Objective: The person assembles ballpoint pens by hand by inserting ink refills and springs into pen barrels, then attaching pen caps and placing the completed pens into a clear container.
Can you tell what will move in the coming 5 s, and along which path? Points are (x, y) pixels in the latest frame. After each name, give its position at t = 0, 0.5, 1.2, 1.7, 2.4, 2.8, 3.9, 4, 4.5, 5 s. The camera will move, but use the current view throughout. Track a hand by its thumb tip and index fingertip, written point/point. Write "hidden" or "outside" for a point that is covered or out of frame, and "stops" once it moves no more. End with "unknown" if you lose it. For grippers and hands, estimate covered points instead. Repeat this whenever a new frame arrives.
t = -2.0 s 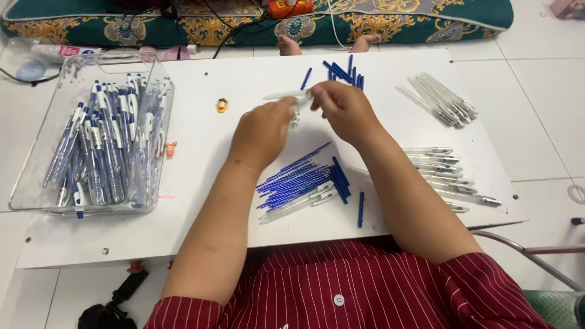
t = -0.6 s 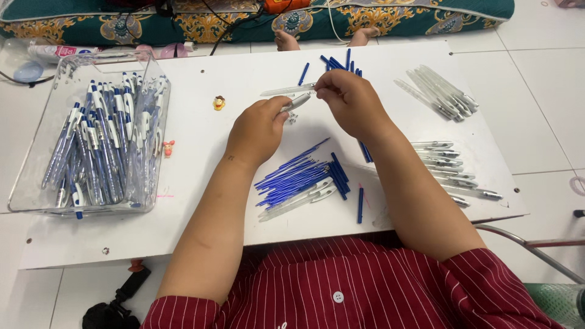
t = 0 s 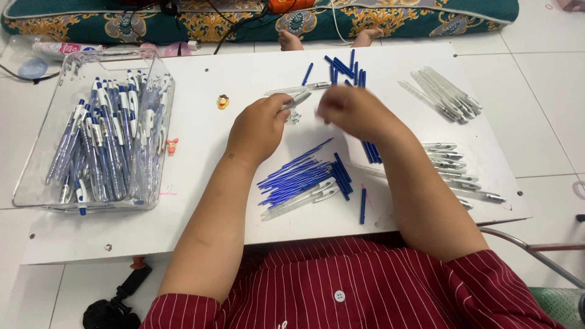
clear pen barrel with white clip: (286, 106) (284, 104) (278, 93) (302, 105) (295, 104) (299, 111) (304, 110) (303, 109) (309, 117) (312, 118)
blue ink refill: (307, 153) (310, 147) (313, 93) (362, 51) hidden hidden hidden hidden hidden hidden
blue tubular pen cap: hidden hidden hidden hidden hidden (361, 149) (339, 79) (338, 80) hidden hidden
left hand: (285, 107)/(289, 98) (280, 106)/(284, 101) (274, 99)/(280, 92) (298, 113)/(304, 106) (292, 106)/(294, 103) (298, 110)/(299, 110) (300, 117)/(308, 109) (300, 116)/(309, 108) (306, 125)/(318, 121) (309, 129)/(326, 129)
right hand: (321, 105)/(318, 107) (336, 132)/(329, 131) (333, 103)/(317, 86) (340, 71)/(341, 66) (357, 129)/(363, 124) (352, 136)/(355, 131) (348, 73)/(353, 67) (342, 78)/(346, 73) (336, 86)/(329, 92) (334, 87)/(334, 90)

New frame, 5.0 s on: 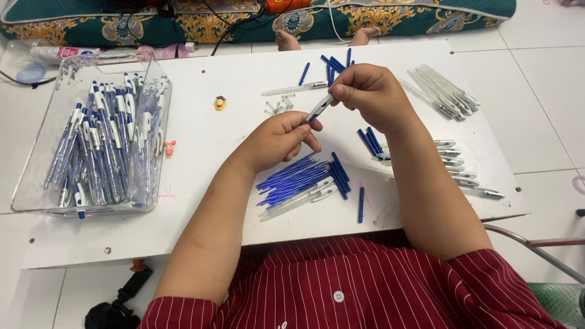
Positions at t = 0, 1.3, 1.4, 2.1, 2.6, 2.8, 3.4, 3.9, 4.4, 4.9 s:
clear pen barrel with white clip: (309, 119) (302, 106) (261, 82) hidden hidden hidden hidden hidden hidden hidden
clear pen barrel with white clip: hidden hidden hidden hidden (390, 112) (334, 97) (265, 102) (277, 109) (282, 122) (288, 124)
left hand: (306, 129)/(323, 129) (295, 117)/(307, 111) (257, 97)/(263, 84) (159, 119)/(164, 110) (265, 112)/(281, 114) (294, 116)/(301, 107) (264, 93)/(281, 98) (282, 110)/(280, 108) (278, 126)/(282, 119) (279, 128)/(282, 126)
right hand: (331, 87)/(330, 90) (338, 65)/(330, 91) (353, 58)/(346, 79) (404, 140)/(401, 132) (386, 120)/(386, 106) (351, 93)/(354, 79) (306, 137)/(299, 127) (323, 137)/(316, 137) (327, 136)/(322, 135) (323, 133)/(317, 129)

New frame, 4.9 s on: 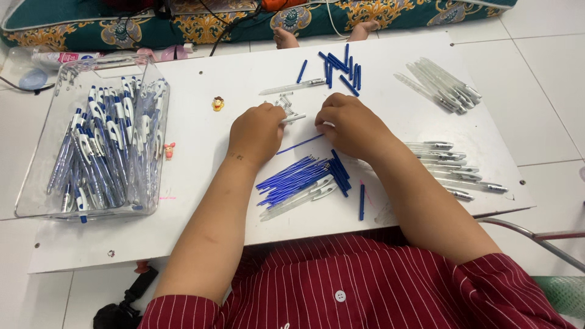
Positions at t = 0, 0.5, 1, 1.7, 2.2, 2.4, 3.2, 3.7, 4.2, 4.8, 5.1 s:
clear pen barrel with white clip: (287, 120) (286, 122) (283, 113) (291, 116) (282, 111) (266, 104) (285, 109) (288, 112) (283, 109) stops
blue ink refill: (302, 143) (302, 143) (302, 143) (302, 143) (302, 143) (298, 143) (346, 80) (345, 78) hidden hidden hidden
blue tubular pen cap: hidden hidden hidden hidden hidden hidden (339, 164) (339, 164) (339, 164) (340, 160) (333, 126)
left hand: (278, 124)/(281, 122) (280, 125)/(286, 124) (298, 113)/(296, 108) (297, 114)/(302, 114) (289, 112)/(292, 105) (273, 102)/(270, 94) (285, 112)/(292, 102) (289, 116)/(294, 107) (285, 109)/(289, 101) stops
right hand: (322, 127)/(316, 124) (317, 128)/(313, 123) (323, 101)/(318, 98) (328, 96)/(320, 95) (316, 110)/(315, 76) (301, 143)/(291, 133) (353, 76)/(352, 72) (351, 76)/(355, 72) (314, 129)/(312, 114) (332, 147)/(336, 146) (335, 105)/(323, 108)

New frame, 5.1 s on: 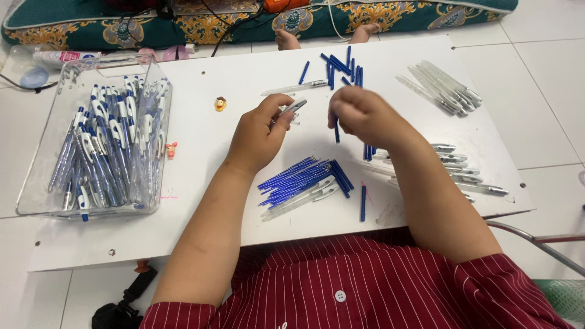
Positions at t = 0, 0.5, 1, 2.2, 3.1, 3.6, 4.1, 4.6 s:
clear pen barrel with white clip: (285, 112) (291, 117) (295, 118) (296, 123) (295, 125) (293, 124) (294, 124) (112, 72)
blue tubular pen cap: (336, 128) (344, 91) (332, 92) (327, 106) (323, 114) hidden hidden hidden
left hand: (288, 111)/(291, 104) (295, 116)/(299, 110) (298, 119)/(303, 111) (299, 126)/(302, 114) (297, 131)/(301, 119) (296, 129)/(299, 119) (296, 129)/(299, 121) (108, 98)/(109, 59)
right hand: (339, 107)/(327, 109) (351, 87)/(349, 78) (337, 92)/(337, 82) (335, 96)/(326, 100) (328, 106)/(322, 115) (327, 108)/(319, 108) (323, 105)/(317, 115) (360, 80)/(356, 75)

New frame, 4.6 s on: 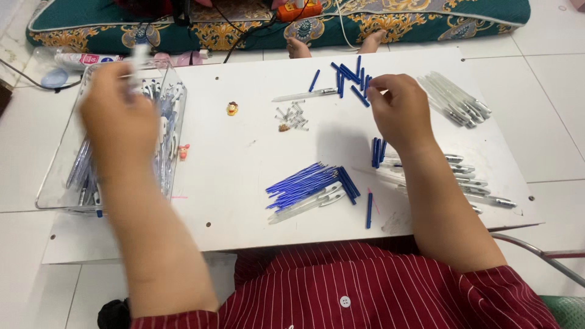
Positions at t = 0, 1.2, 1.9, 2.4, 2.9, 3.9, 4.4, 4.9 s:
clear pen barrel with white clip: hidden (373, 123) (301, 114) (284, 111) (291, 114) (283, 105) (283, 106) (301, 109)
blue ink refill: hidden hidden hidden hidden hidden (296, 177) (305, 151) (357, 71)
small metal spring: hidden hidden hidden (307, 126) (319, 105) hidden hidden hidden
left hand: (130, 102)/(133, 66) (328, 129)/(331, 105) (291, 119)/(300, 111) (283, 117)/(283, 105) (287, 112)/(293, 112) (277, 105)/(283, 105) (277, 103)/(285, 105) (295, 113)/(304, 111)
right hand: (372, 90)/(368, 86) (377, 119)/(368, 116) (308, 112)/(304, 102) (313, 130)/(309, 125) (334, 105)/(328, 99) (302, 175)/(297, 174) (311, 149)/(309, 151) (346, 79)/(351, 72)

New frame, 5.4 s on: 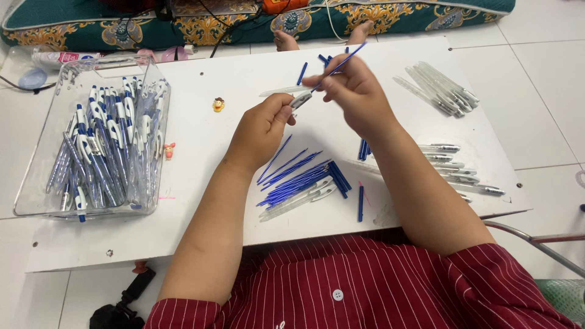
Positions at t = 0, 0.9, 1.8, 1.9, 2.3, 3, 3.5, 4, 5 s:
clear pen barrel with white clip: (291, 107) (268, 95) (294, 111) (295, 111) (294, 111) (294, 117) (294, 115) (294, 113) hidden
blue ink refill: (337, 68) (278, 86) hidden hidden hidden hidden hidden hidden hidden
blue tubular pen cap: hidden (363, 147) (336, 87) (334, 86) (335, 82) hidden hidden hidden hidden
left hand: (287, 108)/(296, 107) (260, 95)/(268, 98) (288, 114)/(296, 113) (289, 113)/(299, 114) (288, 111)/(299, 113) (293, 122)/(305, 104) (293, 119)/(302, 103) (291, 117)/(298, 102) (68, 128)/(58, 119)
right hand: (323, 82)/(326, 74) (364, 121)/(373, 119) (341, 84)/(341, 80) (341, 84)/(339, 78) (343, 81)/(342, 76) (325, 99)/(315, 93) (324, 95)/(318, 93) (325, 90)/(320, 94) (417, 140)/(407, 137)

